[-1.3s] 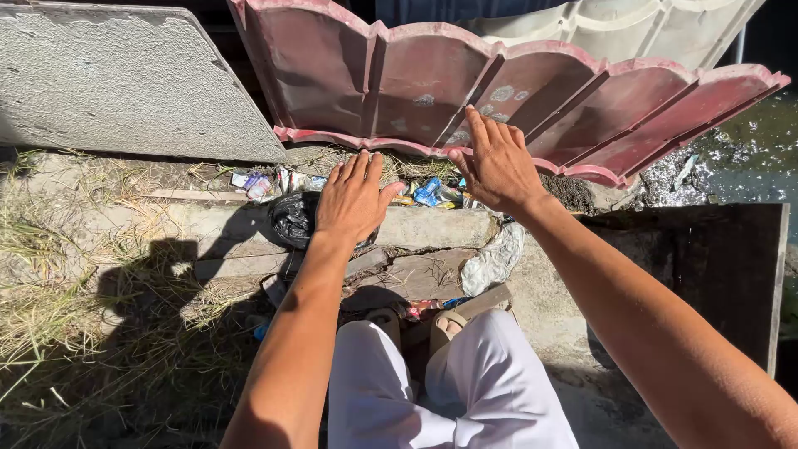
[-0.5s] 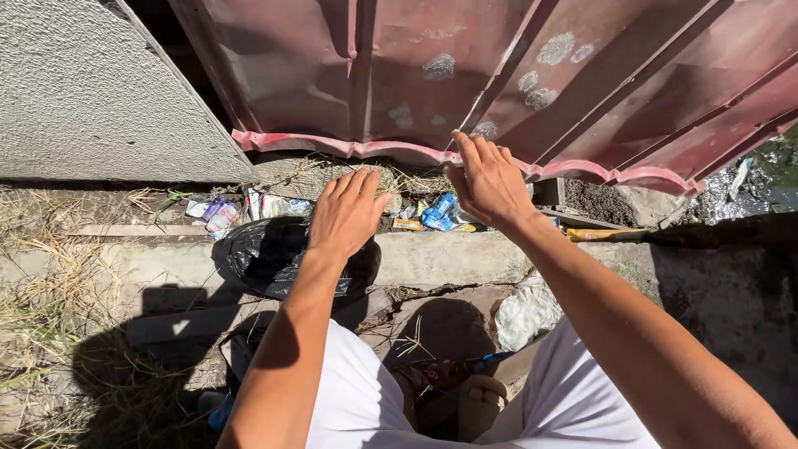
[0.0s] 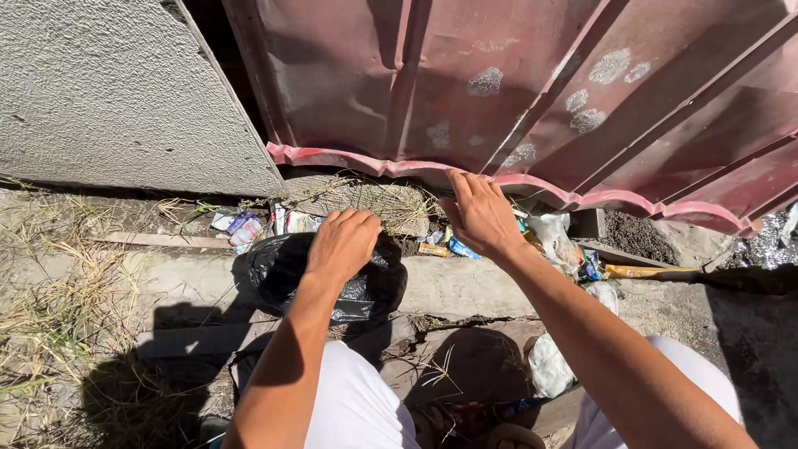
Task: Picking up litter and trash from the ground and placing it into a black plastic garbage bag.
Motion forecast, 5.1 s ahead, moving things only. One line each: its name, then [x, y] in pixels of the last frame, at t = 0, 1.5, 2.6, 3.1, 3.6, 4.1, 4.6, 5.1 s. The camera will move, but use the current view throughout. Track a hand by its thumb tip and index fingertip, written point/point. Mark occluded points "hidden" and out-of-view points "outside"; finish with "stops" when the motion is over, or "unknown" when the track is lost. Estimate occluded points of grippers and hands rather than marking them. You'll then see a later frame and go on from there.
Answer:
black plastic garbage bag: [312, 279] [342, 259] [331, 267] [347, 274] [324, 271] stops
blue snack wrapper: [461, 247] [461, 247] [461, 247] [461, 247] [461, 247] [461, 247] [469, 215] [465, 218]
left hand: [377, 230]/[372, 230] [332, 266]/[331, 254] [341, 297]/[295, 241] [331, 286]/[318, 281] [374, 255]/[364, 246] [426, 250]/[426, 240] [402, 244]/[410, 238] [394, 243]/[401, 238]
right hand: [441, 202]/[452, 168] [400, 257]/[402, 242] [392, 270]/[385, 253] [457, 246]/[457, 238] [501, 248]/[499, 239] [475, 232]/[474, 229] [465, 225]/[475, 237] [489, 227]/[491, 234]

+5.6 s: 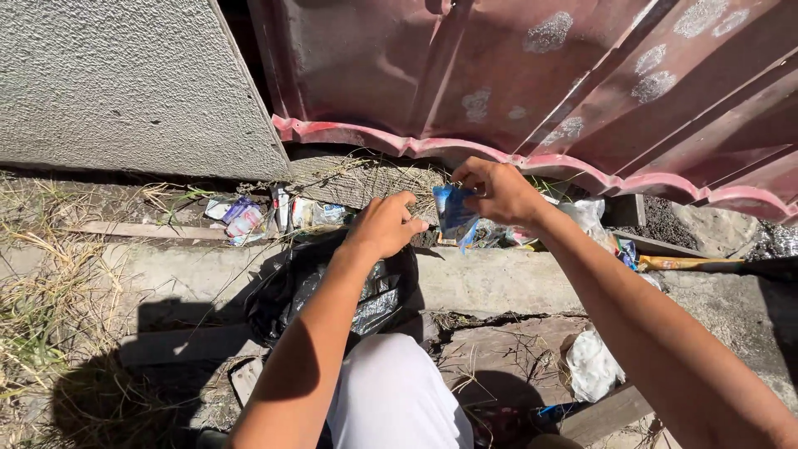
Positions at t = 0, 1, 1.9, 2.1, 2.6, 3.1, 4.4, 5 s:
blue snack wrapper: [455, 212] [335, 279] [355, 285] [332, 289] stops
brown foil wrapper: hidden hidden hidden hidden hidden hidden [501, 200] [424, 232]
left hand: [421, 227]/[410, 205] [337, 264]/[337, 245] [333, 264]/[335, 262] [366, 254]/[369, 251] [478, 246]/[479, 245] [479, 250]/[482, 235] [468, 208]/[472, 181] [409, 228]/[403, 216]
right hand: [470, 206]/[457, 179] [404, 251]/[398, 252] [474, 223]/[458, 211] [524, 222]/[512, 220] [581, 241]/[575, 236] [532, 225]/[542, 240] [511, 185]/[498, 162] [433, 217]/[425, 206]

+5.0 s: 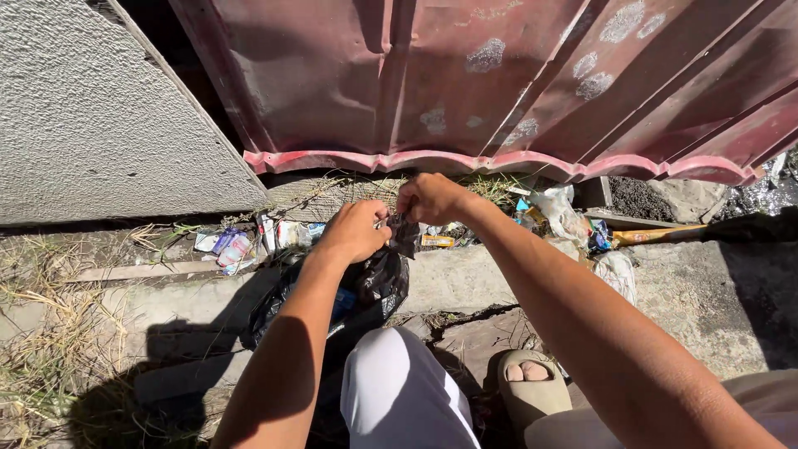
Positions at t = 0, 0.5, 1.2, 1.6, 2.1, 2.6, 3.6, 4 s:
brown foil wrapper: [401, 234] [349, 277] [326, 307] stops
left hand: [389, 233]/[382, 222] [333, 270]/[326, 262] [325, 300]/[318, 281] [334, 283]/[328, 268] [417, 232]/[416, 224] [441, 251]/[449, 248] [460, 248]/[461, 227] [457, 241]/[450, 225]
right hand: [411, 220]/[403, 211] [360, 260]/[348, 250] [419, 218]/[406, 213] [475, 208]/[467, 201] [505, 206]/[501, 207] [502, 227]/[496, 225] [490, 230]/[486, 227] [468, 231]/[468, 219]

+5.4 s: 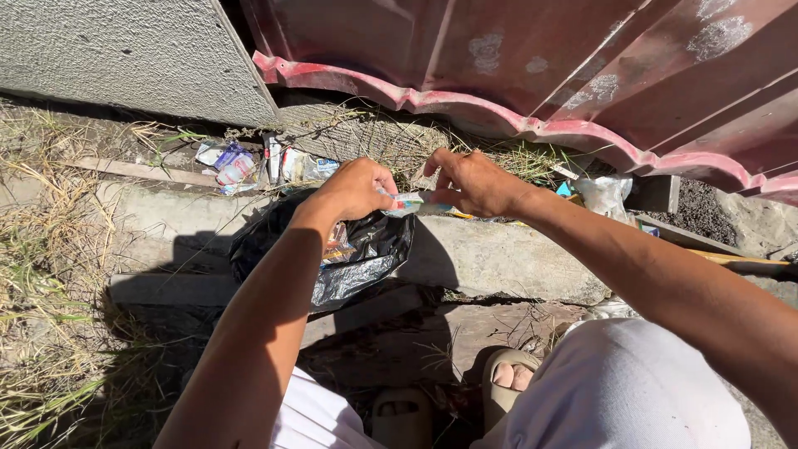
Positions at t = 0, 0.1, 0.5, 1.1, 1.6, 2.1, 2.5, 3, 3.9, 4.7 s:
long white and light-blue wrapper: [414, 203] [404, 208] [346, 232] [358, 250] stops
crumpled translucent white plastic: [603, 196] [603, 196] [603, 196] [603, 196] [603, 196] [603, 196] [599, 192] [595, 195] [583, 193] [546, 197]
left hand: [397, 209]/[394, 196] [385, 212]/[379, 203] [326, 234]/[328, 225] [322, 236]/[322, 228] [365, 258]/[321, 246] [452, 207]/[454, 200] [506, 213]/[507, 207] [538, 228]/[530, 212] [571, 213]/[571, 172] [538, 179]/[534, 170]
right hand: [433, 199]/[432, 172] [431, 200]/[424, 176] [443, 202]/[435, 183] [525, 213]/[515, 197] [537, 201]/[535, 188] [563, 214]/[566, 201] [597, 216]/[605, 193] [592, 222]/[596, 207] [610, 187]/[593, 192] [574, 197]/[574, 192]

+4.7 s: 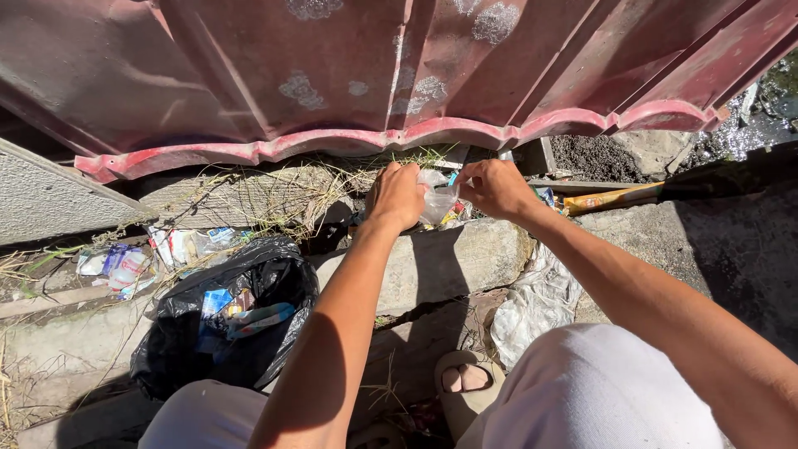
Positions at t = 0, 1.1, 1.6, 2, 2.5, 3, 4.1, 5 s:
black plastic garbage bag: [224, 321] [224, 321] [224, 321] [224, 318] [244, 317] [223, 321] [243, 329] [243, 329]
crumpled translucent white plastic: [435, 200] [316, 256] [256, 296] [248, 289] [246, 300] [243, 312] stops
small orange wrapper: [363, 234] [363, 234] [363, 234] [363, 234] [363, 234] [363, 234] [363, 234] [378, 243]
left hand: [421, 187]/[415, 179] [304, 242]/[315, 228] [245, 277]/[257, 264] [229, 275]/[227, 258] [253, 275]/[255, 271] [322, 247]/[326, 243] [378, 256]/[380, 252] [378, 252]/[374, 242]
right hand: [460, 192]/[460, 186] [374, 218]/[365, 213] [319, 279]/[305, 272] [330, 260]/[325, 248] [340, 258]/[332, 248] [366, 261]/[355, 251] [413, 254]/[396, 242] [423, 232]/[426, 237]

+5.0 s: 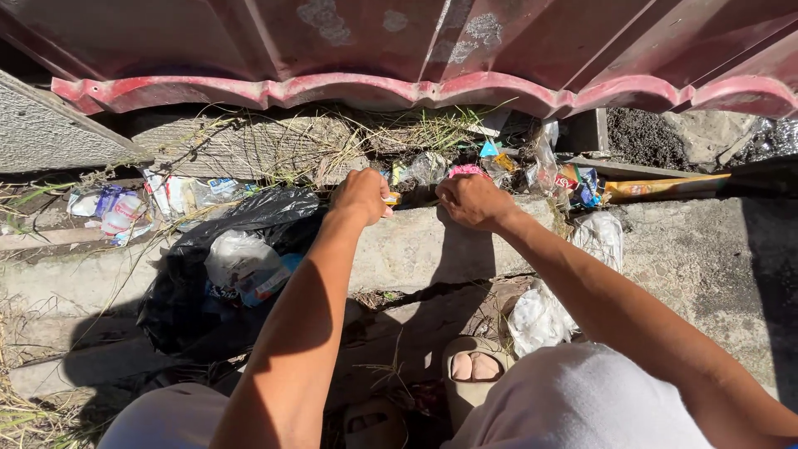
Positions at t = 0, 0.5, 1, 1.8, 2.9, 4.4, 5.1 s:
small pale green wrapper: [399, 173] [399, 173] [395, 171] [397, 173] [364, 166] [255, 231] [255, 231]
left hand: [389, 209]/[385, 198] [394, 196]/[387, 179] [398, 197]/[390, 187] [400, 195]/[393, 188] [353, 160]/[360, 162] [351, 189]/[360, 185] [371, 203]/[370, 193]
right hand: [442, 192]/[444, 199] [439, 195]/[441, 200] [435, 200]/[435, 197] [433, 197]/[436, 198] [422, 156]/[422, 147] [415, 183]/[393, 190] [411, 189]/[400, 197]

